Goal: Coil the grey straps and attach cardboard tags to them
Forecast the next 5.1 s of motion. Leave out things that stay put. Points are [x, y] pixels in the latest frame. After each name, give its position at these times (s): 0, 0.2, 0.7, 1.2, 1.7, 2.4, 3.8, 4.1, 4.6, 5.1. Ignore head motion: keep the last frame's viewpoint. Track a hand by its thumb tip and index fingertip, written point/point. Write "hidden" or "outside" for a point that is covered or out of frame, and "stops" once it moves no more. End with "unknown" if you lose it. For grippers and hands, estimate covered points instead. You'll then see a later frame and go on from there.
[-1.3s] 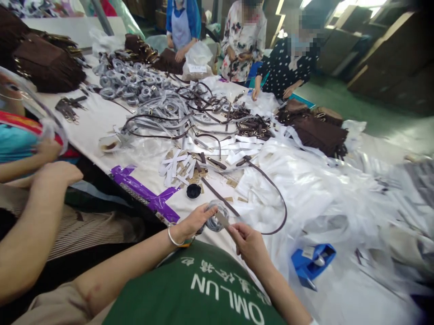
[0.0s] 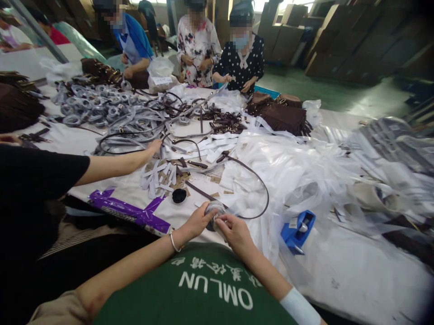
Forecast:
coiled grey strap: [214, 215] [214, 214] [223, 210] [230, 201] [225, 202] [226, 209] [236, 205] [244, 209] [242, 208] [239, 204]
cardboard tag strip: [216, 218] [218, 218] [224, 220] [231, 221] [225, 211] [228, 211] [236, 206] [243, 211] [243, 208] [240, 206]
left hand: [218, 211]/[216, 211] [218, 208]/[216, 208] [229, 214]/[225, 205] [227, 207]/[229, 187] [222, 200]/[224, 205] [226, 209]/[224, 213] [231, 208]/[232, 204] [243, 217]/[241, 217] [245, 214]/[240, 213] [240, 214]/[237, 210]
right hand: [216, 220]/[217, 224] [219, 223]/[217, 226] [222, 217]/[220, 220] [232, 210]/[231, 206] [229, 213]/[229, 210] [229, 213]/[226, 215] [239, 209]/[234, 212] [251, 216]/[245, 220] [310, 239]/[303, 240] [301, 250]/[302, 257]

